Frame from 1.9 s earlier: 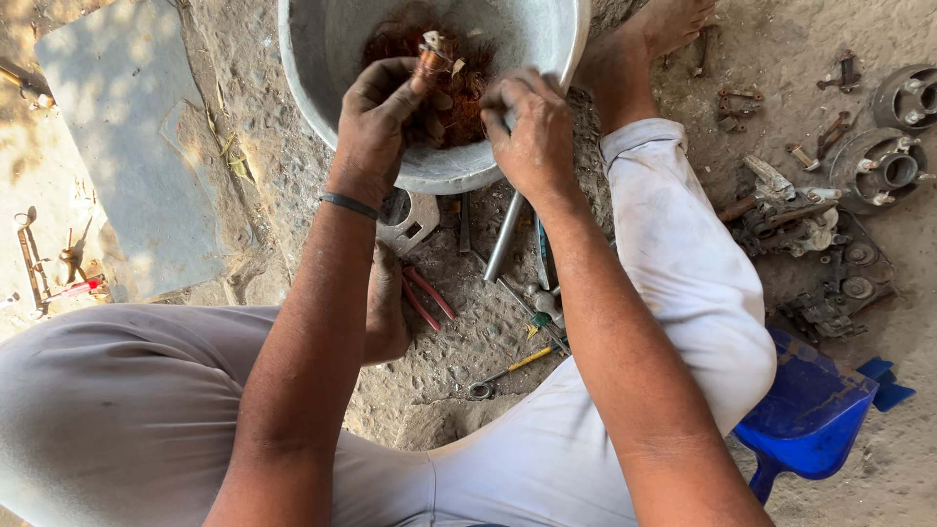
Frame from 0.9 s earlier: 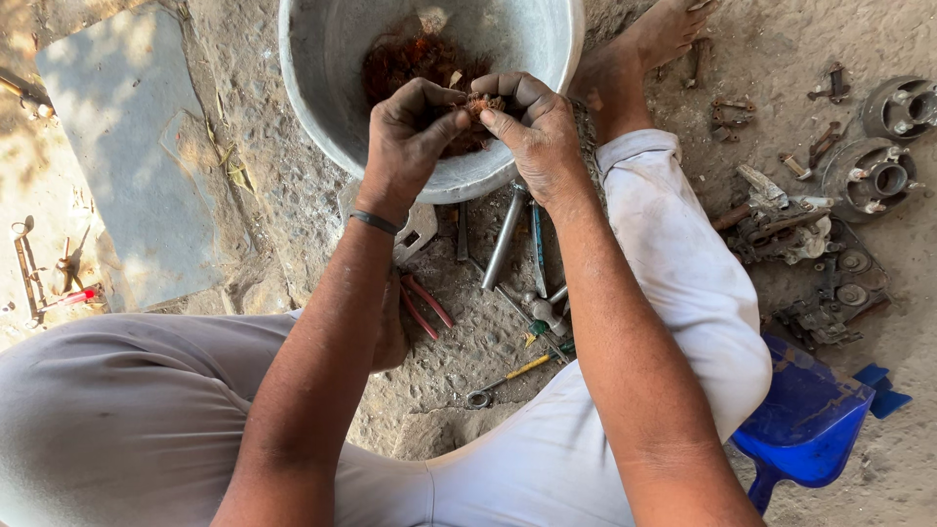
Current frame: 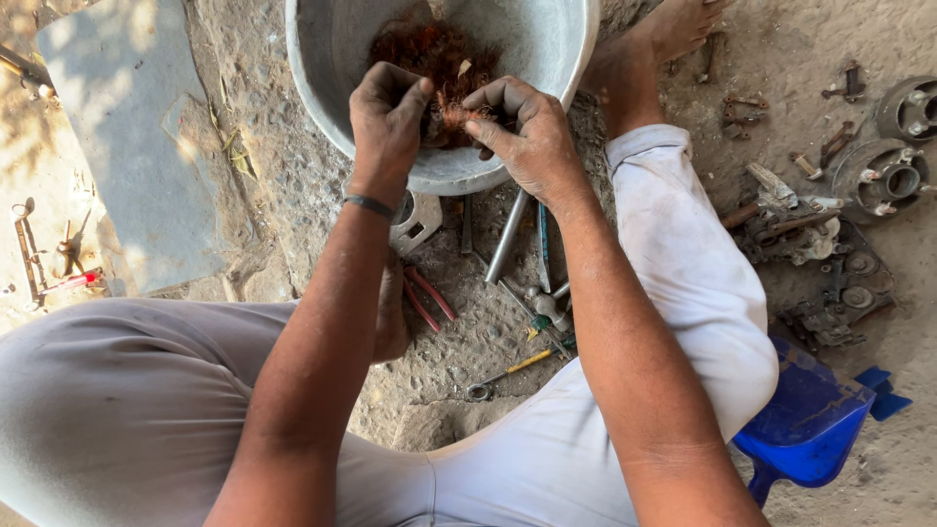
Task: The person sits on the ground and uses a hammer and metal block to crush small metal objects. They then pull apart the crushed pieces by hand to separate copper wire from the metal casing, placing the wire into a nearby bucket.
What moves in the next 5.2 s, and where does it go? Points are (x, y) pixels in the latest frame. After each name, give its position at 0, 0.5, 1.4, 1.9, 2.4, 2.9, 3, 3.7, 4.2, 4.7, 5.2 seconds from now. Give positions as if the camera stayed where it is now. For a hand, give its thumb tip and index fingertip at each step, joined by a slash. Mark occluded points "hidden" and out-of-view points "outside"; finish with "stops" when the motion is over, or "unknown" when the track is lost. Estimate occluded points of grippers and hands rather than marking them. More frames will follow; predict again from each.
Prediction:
small copper wire coil: (455, 116) (473, 102) (437, 68) (407, 57) (451, 76) (433, 86) (419, 62) (380, 70) (406, 79) (276, 21) (360, 47)
left hand: (428, 73)/(426, 82) (472, 119)/(475, 89) (416, 77)/(422, 71) (380, 67)/(384, 62) (414, 76)/(426, 63) (411, 83)/(418, 72) (396, 63)/(401, 52) (364, 68)/(370, 56) (375, 64)/(381, 42) (231, 18)/(240, 13) (321, 38)/(329, 40)
right hand: (469, 126)/(472, 112) (480, 113)/(487, 101) (493, 95)/(496, 100) (534, 68)/(536, 75) (498, 117)/(511, 40) (493, 101)/(485, 107) (493, 102)/(486, 106) (497, 95)/(511, 45) (446, 86)/(439, 77) (505, 83)/(488, 90) (477, 56)/(470, 25)

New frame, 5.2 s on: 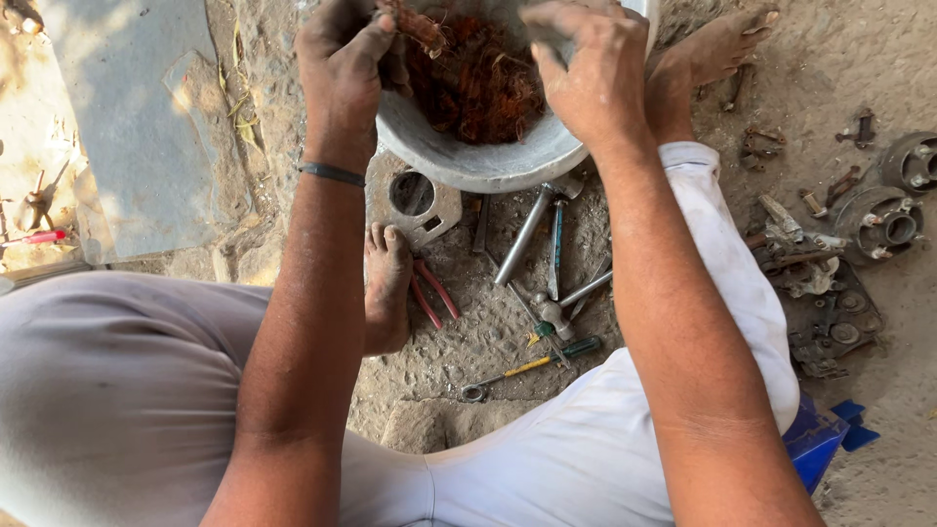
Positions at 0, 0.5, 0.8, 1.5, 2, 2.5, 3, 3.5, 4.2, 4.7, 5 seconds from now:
small copper wire coil: (417, 26) (424, 158) (424, 213) (448, 202) stops
steel chisel: (482, 222) (482, 222) (482, 222) (482, 222) (482, 222) (482, 222) (484, 190) (498, 193) (319, 229) (329, 231) (363, 214)
grey bucket holding copper scrap: (490, 73) (490, 73) (490, 73) (490, 73) (480, 121) (460, 116) stops
left hand: (382, 11)/(390, 14) (415, 192)/(414, 182) (415, 235)/(417, 227) (448, 220)/(424, 207) (448, 218)/(420, 207) (442, 226)/(428, 207) (419, 190)/(411, 179) (433, 211)/(424, 201) (327, 231)/(339, 229) (337, 234)/(336, 236) (377, 208)/(380, 207)
right hand: (536, 54)/(536, 21) (574, 164)/(575, 146) (561, 240)/(561, 231) (515, 215)/(528, 201) (472, 187)/(476, 194) (527, 160)/(511, 183) (475, 226)/(490, 212) (482, 222)/(506, 206) (486, 288)/(483, 275) (489, 256)/(496, 258) (508, 245)/(556, 238)

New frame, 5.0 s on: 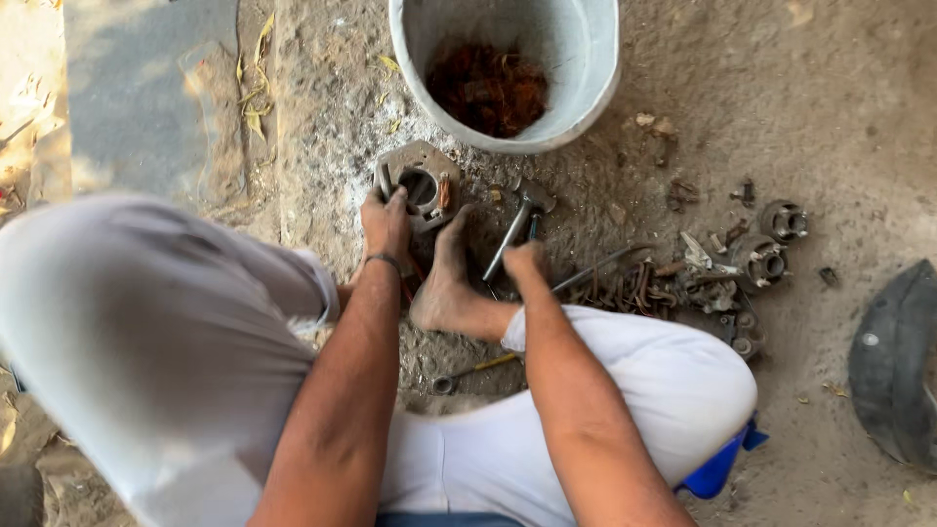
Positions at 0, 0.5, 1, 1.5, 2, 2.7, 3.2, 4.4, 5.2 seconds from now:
steel chisel: (385, 184) (361, 191) (393, 209) (420, 197) (423, 186) (459, 181) hidden (409, 165) (465, 175)
steel-handled sledge hammer: (517, 225) (530, 209) (608, 184) (594, 284) (579, 282) (523, 196) (661, 235) (569, 243) (507, 210)
left hand: (404, 177)/(404, 179) (376, 168)/(379, 179) (428, 182)/(413, 176) (448, 182)/(434, 180) (450, 175)/(440, 172) (480, 180)/(466, 167) (472, 174)/(472, 163) (437, 158)/(431, 159) (474, 177)/(466, 166)
right hand: (500, 235)/(537, 235) (513, 208)/(508, 216) (542, 252)/(556, 262) (540, 311)/(552, 335) (539, 295)/(546, 320) (494, 216)/(499, 229) (679, 219)/(638, 238) (539, 254)/(542, 277) (485, 221)/(495, 240)

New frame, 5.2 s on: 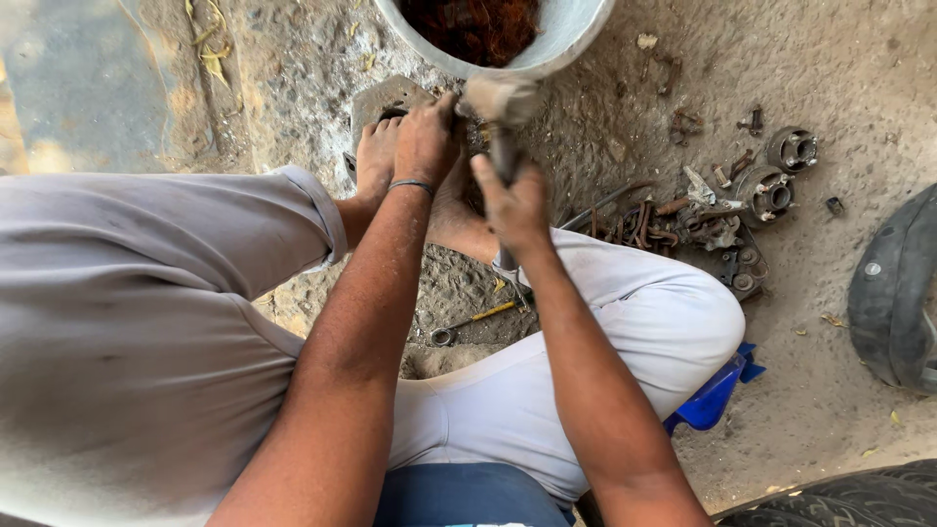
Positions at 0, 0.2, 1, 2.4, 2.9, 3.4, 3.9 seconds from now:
steel chisel: (454, 111) (459, 108) (418, 105) (459, 104) (427, 110) (413, 96) (454, 117)
steel-handled sledge hammer: (502, 149) (514, 143) (572, 189) (915, 145) (573, 181) (605, 183) (591, 185)
left hand: (465, 114)/(455, 101) (465, 116)/(458, 104) (435, 107)/(426, 109) (459, 109)/(464, 103) (445, 105)/(437, 99) (438, 99)/(428, 101) (464, 121)/(453, 106)
right hand: (478, 160)/(491, 183) (492, 159)/(500, 182) (534, 215)/(543, 228) (840, 181)/(830, 171) (529, 216)/(539, 229) (556, 207)/(564, 214) (551, 208)/(556, 219)

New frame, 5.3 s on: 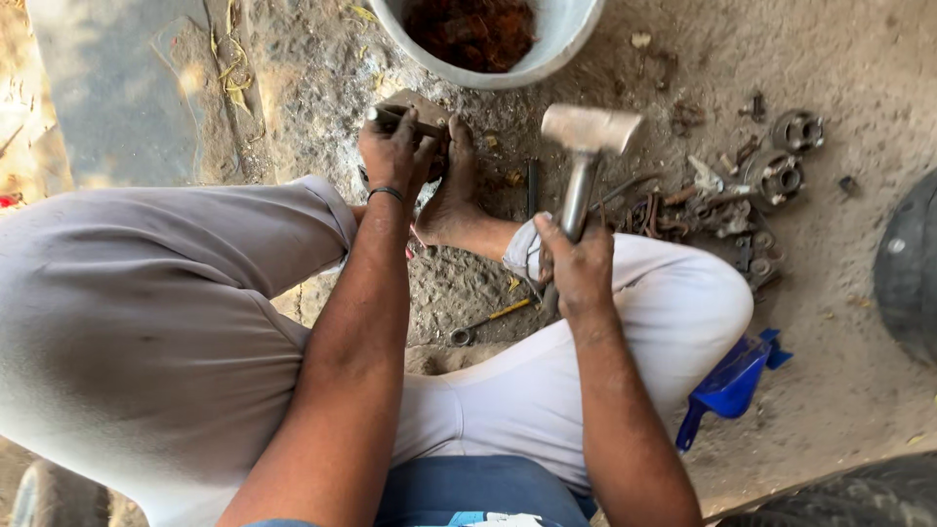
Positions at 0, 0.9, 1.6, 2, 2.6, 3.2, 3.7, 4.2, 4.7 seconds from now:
steel chisel: (401, 122) (456, 125) (462, 124) (413, 111) (437, 120) (444, 116) (451, 113) (451, 104) (444, 90)
steel-handled sledge hammer: (580, 180) (501, 158) (524, 158) (561, 151) (571, 151) (576, 148) (570, 119) (564, 86) (606, 149)
left hand: (416, 104)/(405, 103) (470, 129)/(461, 119) (467, 126)/(463, 113) (431, 104)/(426, 108) (458, 125)/(442, 119) (452, 126)/(441, 123) (448, 116)/(457, 93) (450, 123)/(454, 91) (464, 88)/(443, 89)
right hand: (540, 221)/(551, 230) (489, 190)/(506, 194) (509, 177)/(522, 193) (523, 191)/(537, 201) (536, 186)/(546, 202) (539, 181)/(554, 179) unknown

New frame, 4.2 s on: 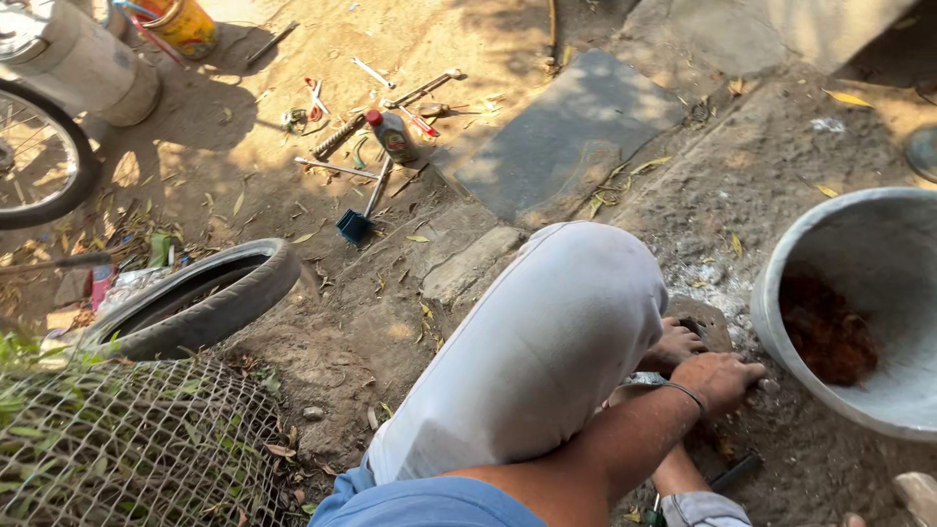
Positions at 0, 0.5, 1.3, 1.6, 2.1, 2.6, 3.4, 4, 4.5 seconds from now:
steel chisel: (763, 382) (759, 364) (758, 403) (763, 408) (765, 408) (737, 358) (741, 363) (742, 384) (769, 398)
steel-handled sledge hammer: (915, 495) outside (855, 523) (828, 500) (859, 508) outside outside (760, 443) outside
left hand: (748, 392)/(775, 377) (779, 381)/(759, 363) (761, 411)/(756, 396) (759, 405)/(761, 402) (757, 401)/(758, 394) (751, 381)/(740, 374) (748, 383)/(740, 377) (744, 400)/(760, 394) (761, 397)/(765, 391)
right hand: (825, 488)/(825, 501) outside (824, 502)/(812, 514) (799, 488)/(789, 501) (814, 479)/(808, 498) outside outside (732, 441)/(739, 459) outside

